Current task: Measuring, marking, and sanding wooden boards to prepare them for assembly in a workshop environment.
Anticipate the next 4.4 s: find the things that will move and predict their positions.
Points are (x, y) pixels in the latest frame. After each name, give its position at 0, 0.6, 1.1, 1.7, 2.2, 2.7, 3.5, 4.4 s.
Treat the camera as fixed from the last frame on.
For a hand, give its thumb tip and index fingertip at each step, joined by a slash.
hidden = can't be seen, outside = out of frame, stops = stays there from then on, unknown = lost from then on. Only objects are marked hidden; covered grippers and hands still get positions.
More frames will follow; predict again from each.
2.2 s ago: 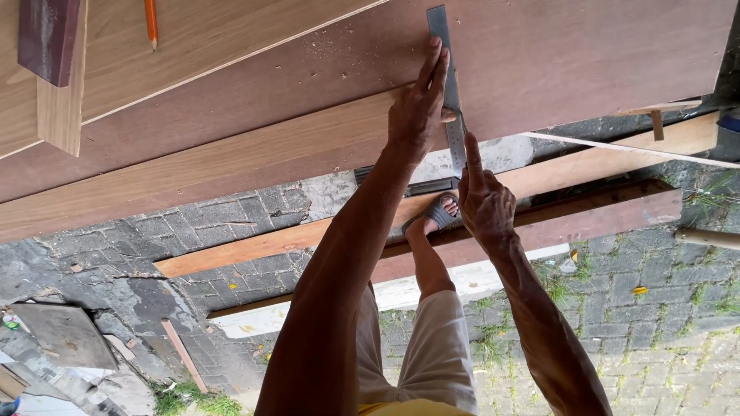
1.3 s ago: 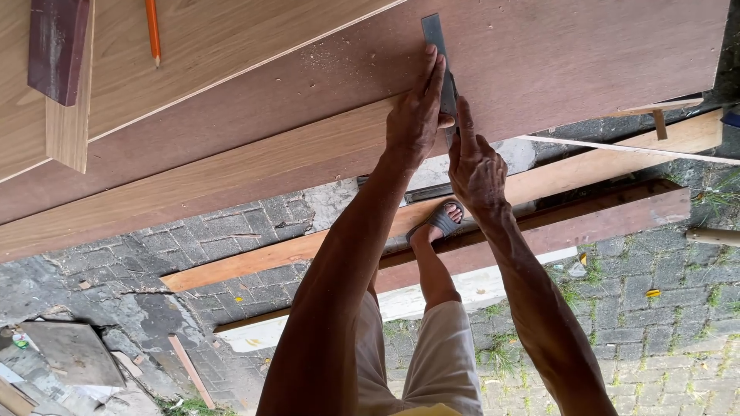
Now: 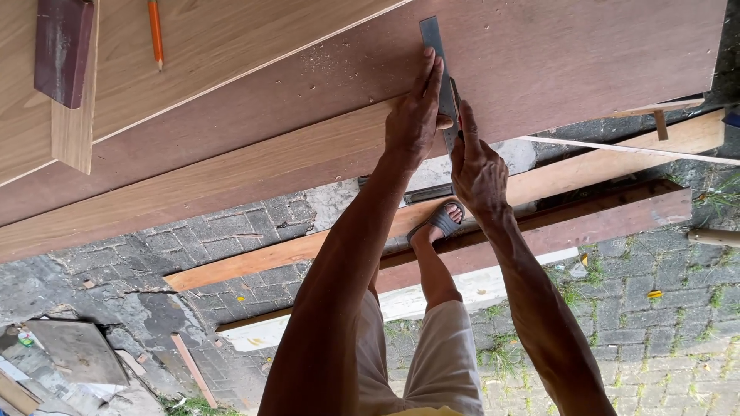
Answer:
steel try square: (446, 113) (449, 113) (526, 156) (577, 236) (547, 200) outside outside hidden
red utility knife: (460, 113) (481, 174) (547, 208) (568, 303) (559, 273) (637, 8) outside outside
long thin wood-grain strip: (197, 183) (208, 179) (204, 184) (204, 184) (204, 184) (204, 184) (204, 184) (173, 195)
left hand: (451, 124)/(438, 61) (455, 128)/(438, 62) (451, 140)/(455, 99) (495, 212)/(509, 192) (335, 221)/(338, 206) (369, 234)/(367, 228) (412, 242)/(405, 232) (293, 227)/(263, 207)
right hand: (459, 141)/(468, 106) (476, 193)/(490, 171) (498, 205)/(520, 211) (528, 286)/(540, 297) (508, 267)/(521, 276) (546, 24)/(573, 39) outside (417, 145)/(396, 110)

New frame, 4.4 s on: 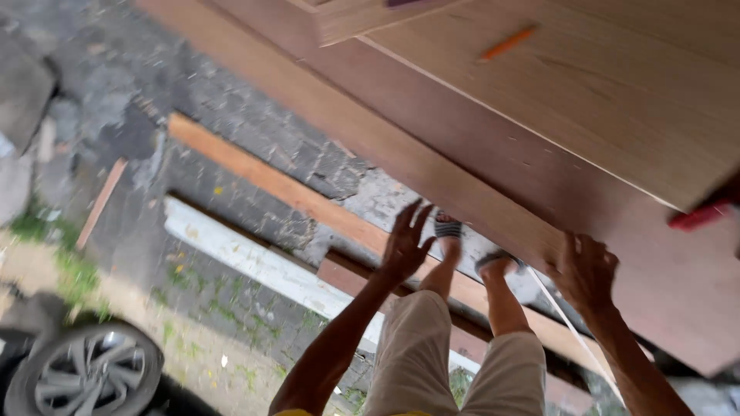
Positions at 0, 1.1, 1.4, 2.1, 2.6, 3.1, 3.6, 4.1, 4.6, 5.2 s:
long thin wood-grain strip: (330, 110) (367, 171) (383, 171) (379, 166) (412, 185) (421, 181) (423, 176) (423, 176) (446, 174) (442, 175)
left hand: (435, 237)/(433, 207) (487, 224)/(496, 216) (514, 246)/(531, 242) (441, 190)/(459, 174) (478, 189)/(503, 196) (464, 186)/(503, 190) (548, 257)/(573, 232) (662, 317)/(673, 297) outside outside
right hand: (550, 262)/(570, 237) (550, 291)/(550, 287) (666, 338)/(669, 297) (687, 366)/(681, 359) (739, 378)/(717, 339) (717, 331)/(715, 324) (651, 315)/(634, 316) (596, 367)/(591, 362) outside (618, 346)/(618, 356)

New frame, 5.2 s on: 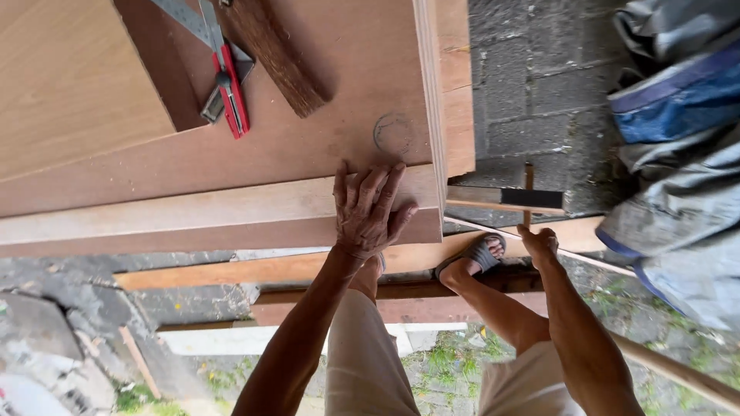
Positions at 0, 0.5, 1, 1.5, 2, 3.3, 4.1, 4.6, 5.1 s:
long thin wood-grain strip: (197, 208) (202, 211) (226, 202) (223, 196) (221, 190) (208, 198) (218, 198) stops
wooden hand plane: (509, 199) (511, 198) (571, 266) (505, 354) (445, 323) (407, 229) (385, 248) (376, 222) (376, 227)
left hand: (415, 209)/(404, 166) (421, 205)/(410, 166) (414, 220)/(404, 182) (416, 230)/(403, 189) (405, 204)/(402, 187) (396, 205)/(405, 187) (394, 206)/(401, 187) stops
right hand: (516, 226)/(538, 233) (521, 196)/(519, 216) (604, 299)/(586, 282) (516, 332)/(518, 302) (473, 300)/(492, 266) (423, 218)/(474, 168) (420, 232)/(475, 188) (409, 213)/(471, 163) (412, 228)/(461, 181)

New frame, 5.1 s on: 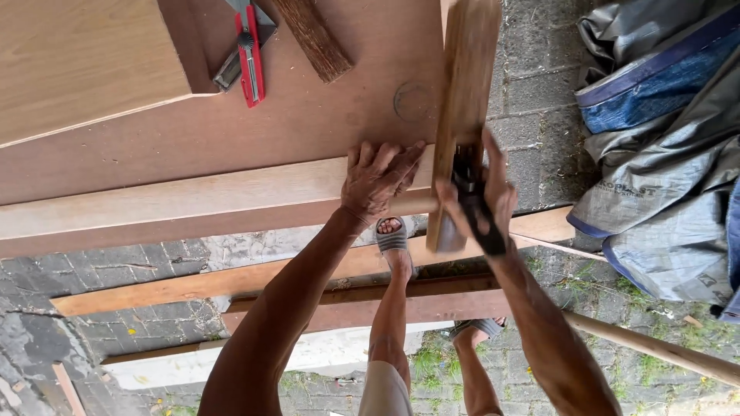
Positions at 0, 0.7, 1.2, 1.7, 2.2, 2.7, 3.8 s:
long thin wood-grain strip: (197, 195) (212, 193) (202, 194) (201, 195) (202, 190) (203, 195) (194, 197)
wooden hand plane: (464, 125) (512, 208) (470, 168) (468, 141) (471, 108) (503, 254) (500, 138)
right hand: (437, 187)/(483, 139) (489, 237)/(528, 208) (438, 218)/(486, 170) (440, 196)/(488, 148) (442, 172)/(492, 125) (485, 264)/(513, 245) (460, 194)/(509, 151)

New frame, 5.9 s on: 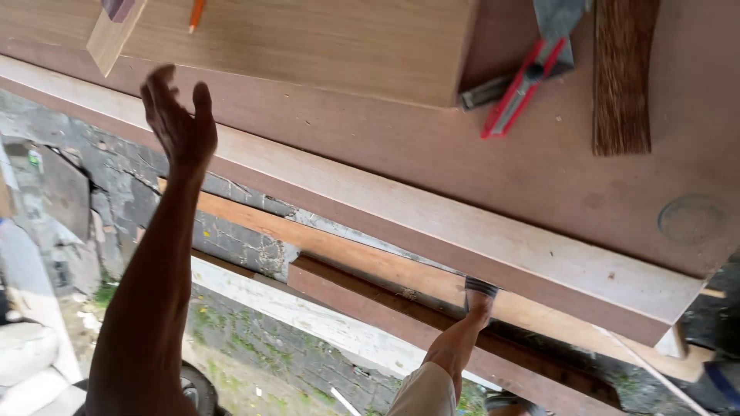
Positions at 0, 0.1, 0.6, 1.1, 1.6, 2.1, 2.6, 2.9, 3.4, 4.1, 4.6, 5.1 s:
long thin wood-grain strip: (335, 181) (335, 181) (335, 181) (335, 181) (335, 181) (335, 181) (317, 162) (310, 162) (310, 164) (316, 168) stops
maroon sanding block: (118, 8) (123, 2) outside (248, 93) (467, 302) outside outside outside outside outside outside outside
left hand: (202, 86)/(178, 68) (177, 58)/(139, 19) (159, 30)/outside (210, 115)/(191, 72) (450, 298)/(416, 226) (639, 328)/(668, 280) (640, 312)/(668, 288) (638, 311)/(664, 288) (647, 313)/(671, 290) (646, 313)/(670, 293) (650, 317)/(678, 296) (657, 323)/(681, 301)
right hand: (572, 316)/(573, 306) (509, 260)/(512, 258) (454, 171)/(470, 173) (453, 167)/(465, 165) (467, 246)/(477, 220) outside/(699, 394) (698, 378)/outside (674, 338)/(733, 316) (660, 350)/(708, 325) (653, 352)/(694, 327) (665, 326)/(712, 303) (665, 342)/(710, 318)

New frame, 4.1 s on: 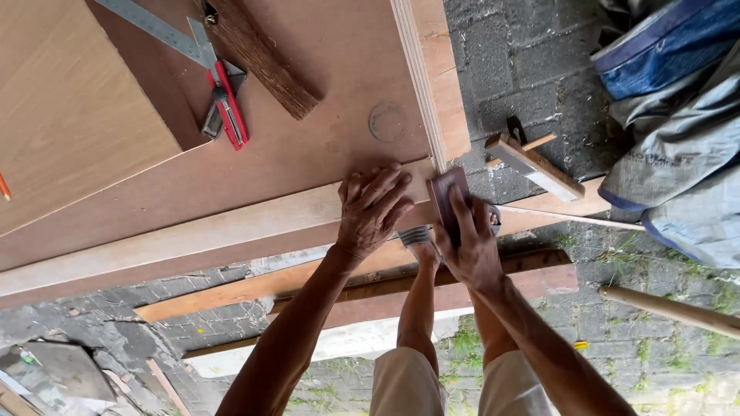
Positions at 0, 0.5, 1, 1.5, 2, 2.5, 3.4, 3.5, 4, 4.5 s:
long thin wood-grain strip: (202, 232) (203, 234) (206, 235) (211, 227) (223, 226) (224, 234) (155, 217) (143, 217) (101, 256) (90, 270)
maroon sanding block: (453, 208) (440, 167) (447, 205) (495, 249) (465, 210) (523, 239) (435, 287) (432, 301) outside outside
left hand: (413, 202)/(412, 179) (413, 204)/(412, 179) (413, 207)/(412, 182) (407, 206)/(403, 175) (388, 239)/(368, 191) (364, 231)/(374, 215) (353, 216)/(341, 214) (352, 221)/(337, 220) (296, 264)/(288, 266) (278, 288)/(267, 288)
right hand: (438, 225)/(451, 191) (428, 204)/(441, 168) (430, 216)/(441, 181) (480, 261)/(501, 231) (458, 228)/(459, 197) (557, 216)/(535, 217) (435, 234)/(436, 221) (433, 243)/(433, 237) (394, 333)/(401, 341) (362, 354)/(366, 358)

